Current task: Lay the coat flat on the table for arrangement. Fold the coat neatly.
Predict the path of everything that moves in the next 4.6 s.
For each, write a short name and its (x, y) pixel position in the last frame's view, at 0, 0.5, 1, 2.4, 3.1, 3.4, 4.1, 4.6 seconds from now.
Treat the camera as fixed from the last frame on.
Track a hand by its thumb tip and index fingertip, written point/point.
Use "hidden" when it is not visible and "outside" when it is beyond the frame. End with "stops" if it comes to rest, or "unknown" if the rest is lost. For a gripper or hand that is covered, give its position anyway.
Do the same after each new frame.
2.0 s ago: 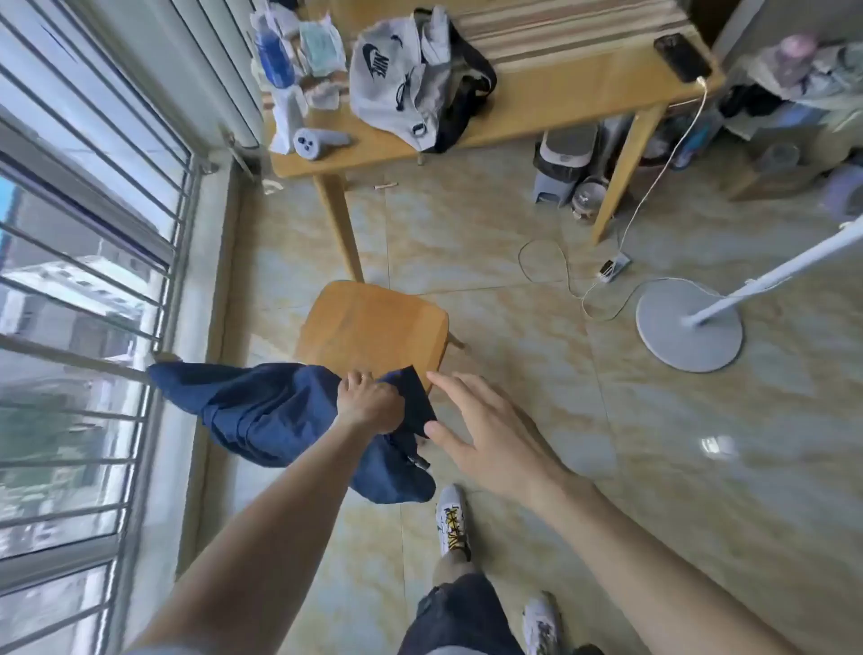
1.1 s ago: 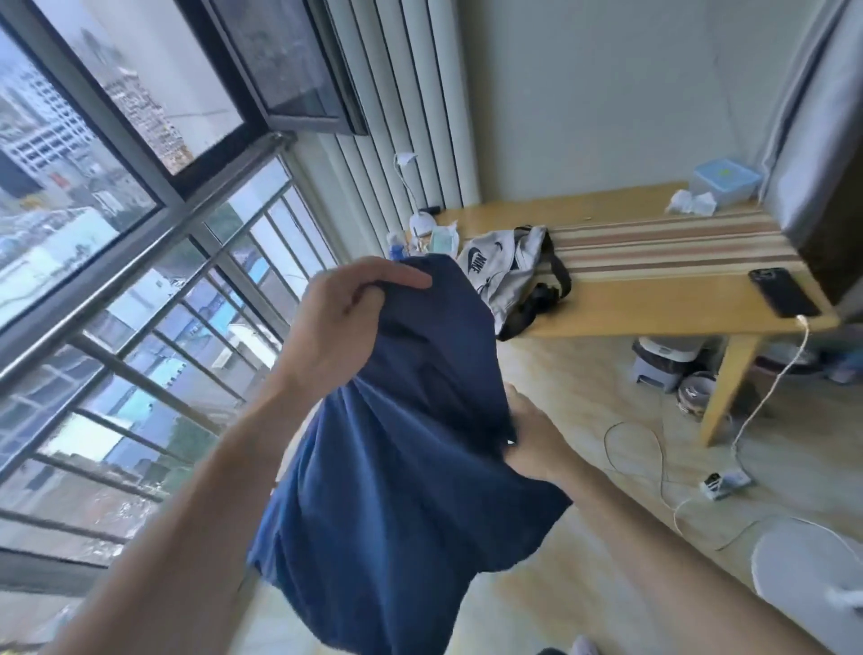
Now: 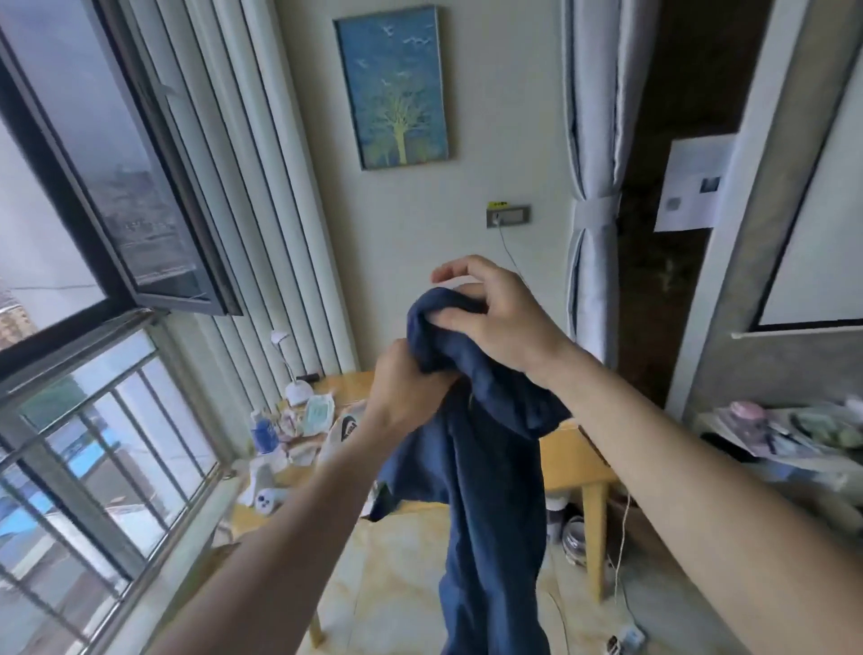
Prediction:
navy blue hooded jacket: (483, 466) (419, 380) (398, 357) (489, 377) (451, 372) (448, 396) (456, 399) (452, 402)
left hand: (463, 367)/(449, 364) (418, 299)/(416, 313) (374, 316)/(363, 311) (398, 357)/(383, 358) (385, 346)/(377, 347) (388, 371)/(385, 369) (439, 374)/(438, 373) (422, 355)/(420, 355)
right hand: (441, 318)/(433, 281) (461, 345)/(458, 332) (433, 272)/(437, 273) (518, 300)/(507, 297) (498, 318)/(487, 305) (486, 353)/(480, 340) (464, 346)/(465, 343) (484, 384)/(470, 381)

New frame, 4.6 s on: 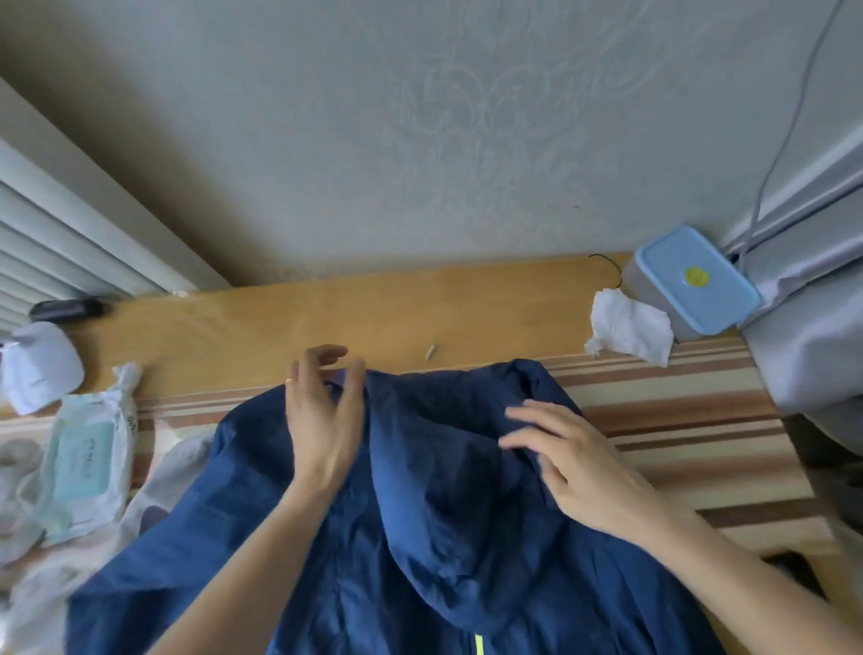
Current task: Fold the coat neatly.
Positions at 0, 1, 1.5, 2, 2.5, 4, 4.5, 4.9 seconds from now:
navy blue hooded jacket: (445, 540) (476, 611) outside (536, 649) (453, 580) (472, 595) (468, 586) (464, 583)
left hand: (356, 363)/(350, 353) (540, 571)/(533, 509) outside/(780, 647) (457, 446)/(450, 403) (391, 495)/(315, 494) (393, 568)/(415, 546) (398, 540)/(444, 491) (337, 550)/(335, 475)
right hand: (542, 461)/(500, 449) (679, 596)/(697, 612) (779, 457)/(746, 454) (609, 485)/(605, 409) (592, 452)/(577, 444) (612, 436)/(550, 433) (498, 454)/(585, 412) (598, 475)/(593, 441)

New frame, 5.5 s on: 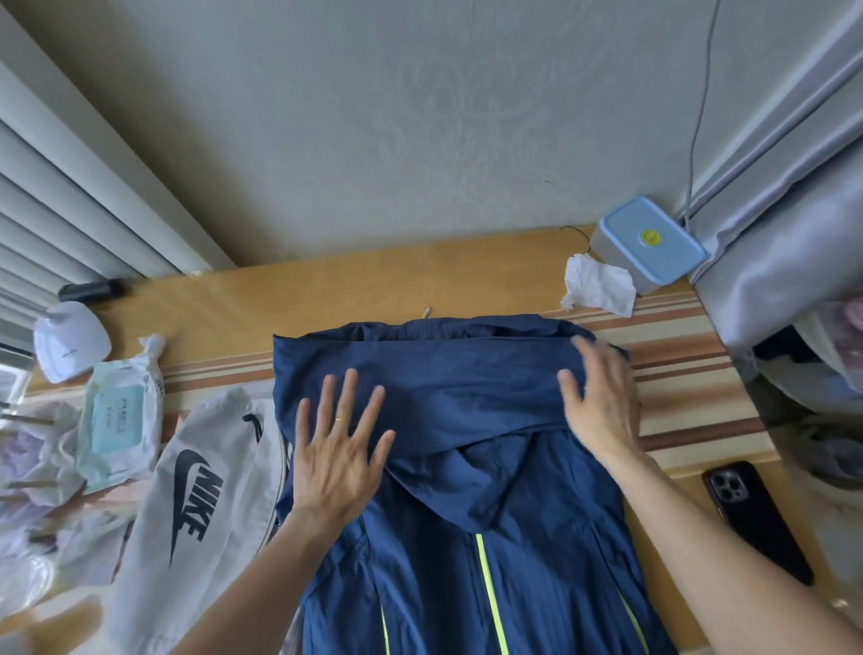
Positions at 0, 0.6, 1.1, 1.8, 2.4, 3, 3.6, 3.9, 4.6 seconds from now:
navy blue hooded jacket: (465, 493) (474, 545) (478, 558) outside (511, 479) (498, 466) (592, 433) (589, 459) (589, 459)
left hand: (387, 434)/(369, 390) outside/(405, 623) outside outside (336, 428)/(339, 419) (365, 490)/(334, 490) (657, 470)/(639, 418) (589, 452)/(593, 419) (516, 545)/(546, 500)
right hand: (567, 372)/(583, 344) outside/(579, 599) outside outside (690, 368)/(701, 368) (490, 455)/(495, 416) (682, 432)/(642, 430) (709, 476)/(692, 447) (673, 513)/(611, 469)

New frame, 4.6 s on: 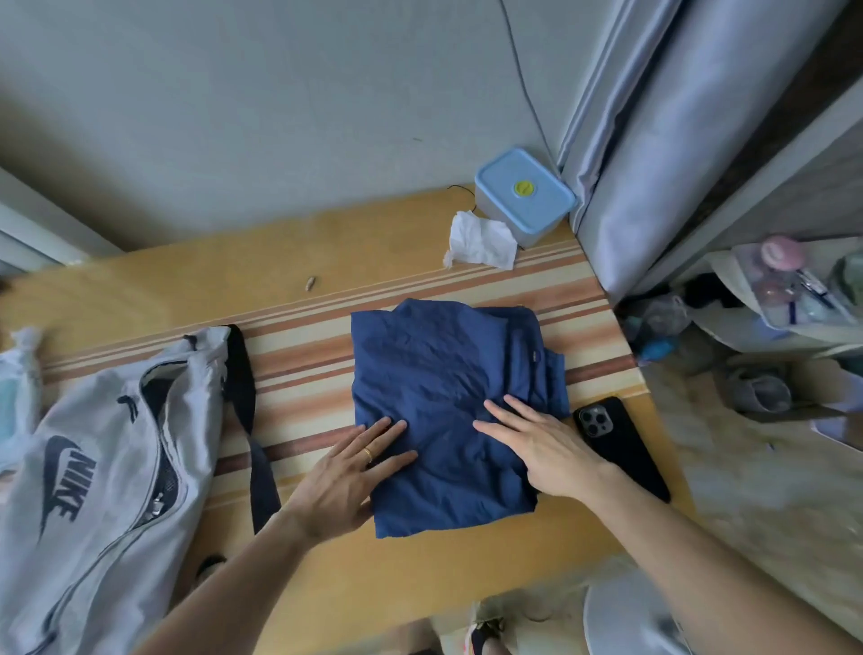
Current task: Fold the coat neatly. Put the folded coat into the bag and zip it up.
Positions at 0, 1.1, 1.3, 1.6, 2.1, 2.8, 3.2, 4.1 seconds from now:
navy blue hooded jacket: (453, 412) (447, 400) (481, 389) (498, 391) (495, 396) (272, 475) (165, 484) (40, 537)
light gray Nike waist bag: (115, 493) (115, 493) (115, 493) (115, 493) (115, 493) (115, 493) (143, 496) (98, 497)
left hand: (383, 496)/(413, 451) (389, 395)/(379, 396) (465, 411)/(477, 409) (491, 415)/(492, 374) (489, 412)/(447, 379) (252, 515)/(222, 456) (68, 552)/(75, 535) outside
right hand: (533, 452)/(475, 416) (400, 384)/(404, 389) (450, 379)/(453, 386) (513, 401)/(517, 364) (505, 413)/(510, 376) (278, 486)/(284, 395) (147, 483)/(166, 416) outside/(28, 455)

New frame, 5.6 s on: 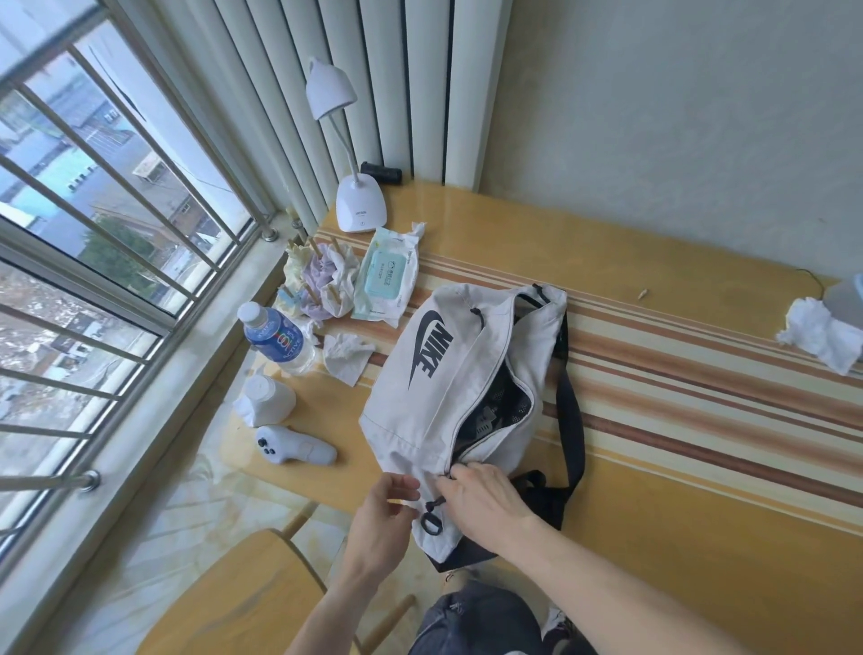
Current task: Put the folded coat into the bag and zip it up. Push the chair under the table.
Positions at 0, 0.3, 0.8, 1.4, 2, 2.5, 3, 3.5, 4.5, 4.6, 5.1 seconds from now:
wooden spindle-back chair: (243, 605) (243, 605) (243, 605) (243, 605) (243, 605) (243, 605) (243, 605) outside outside outside outside
left hand: (399, 515)/(417, 491) (428, 513)/(427, 491) (428, 489)/(417, 501) (424, 464)/(412, 478) (396, 593)/(392, 594) outside outside outside outside outside outside
right hand: (463, 512)/(452, 499) (435, 492)/(433, 504) (510, 348)/(507, 346) (562, 227)/(556, 222) (501, 525)/(496, 514) outside outside outside outside outside outside

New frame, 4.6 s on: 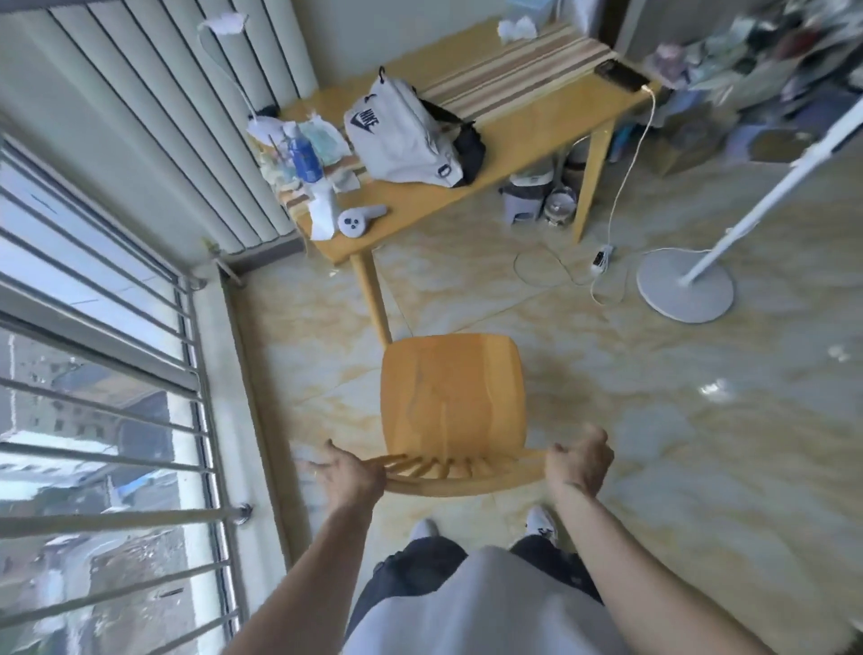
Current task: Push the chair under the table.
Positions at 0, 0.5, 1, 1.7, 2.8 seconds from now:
wooden spindle-back chair: (452, 419) (436, 410) (451, 329) (451, 199) (490, 171)
left hand: (372, 474)/(329, 445) (365, 470)/(383, 464) (373, 349)/(369, 348) (400, 183)/(395, 191) (445, 177)/(443, 186)
right hand: (558, 451)/(579, 433) (506, 454)/(518, 456) (507, 334)/(513, 324) (505, 159)/(507, 166) (524, 144)/(520, 151)

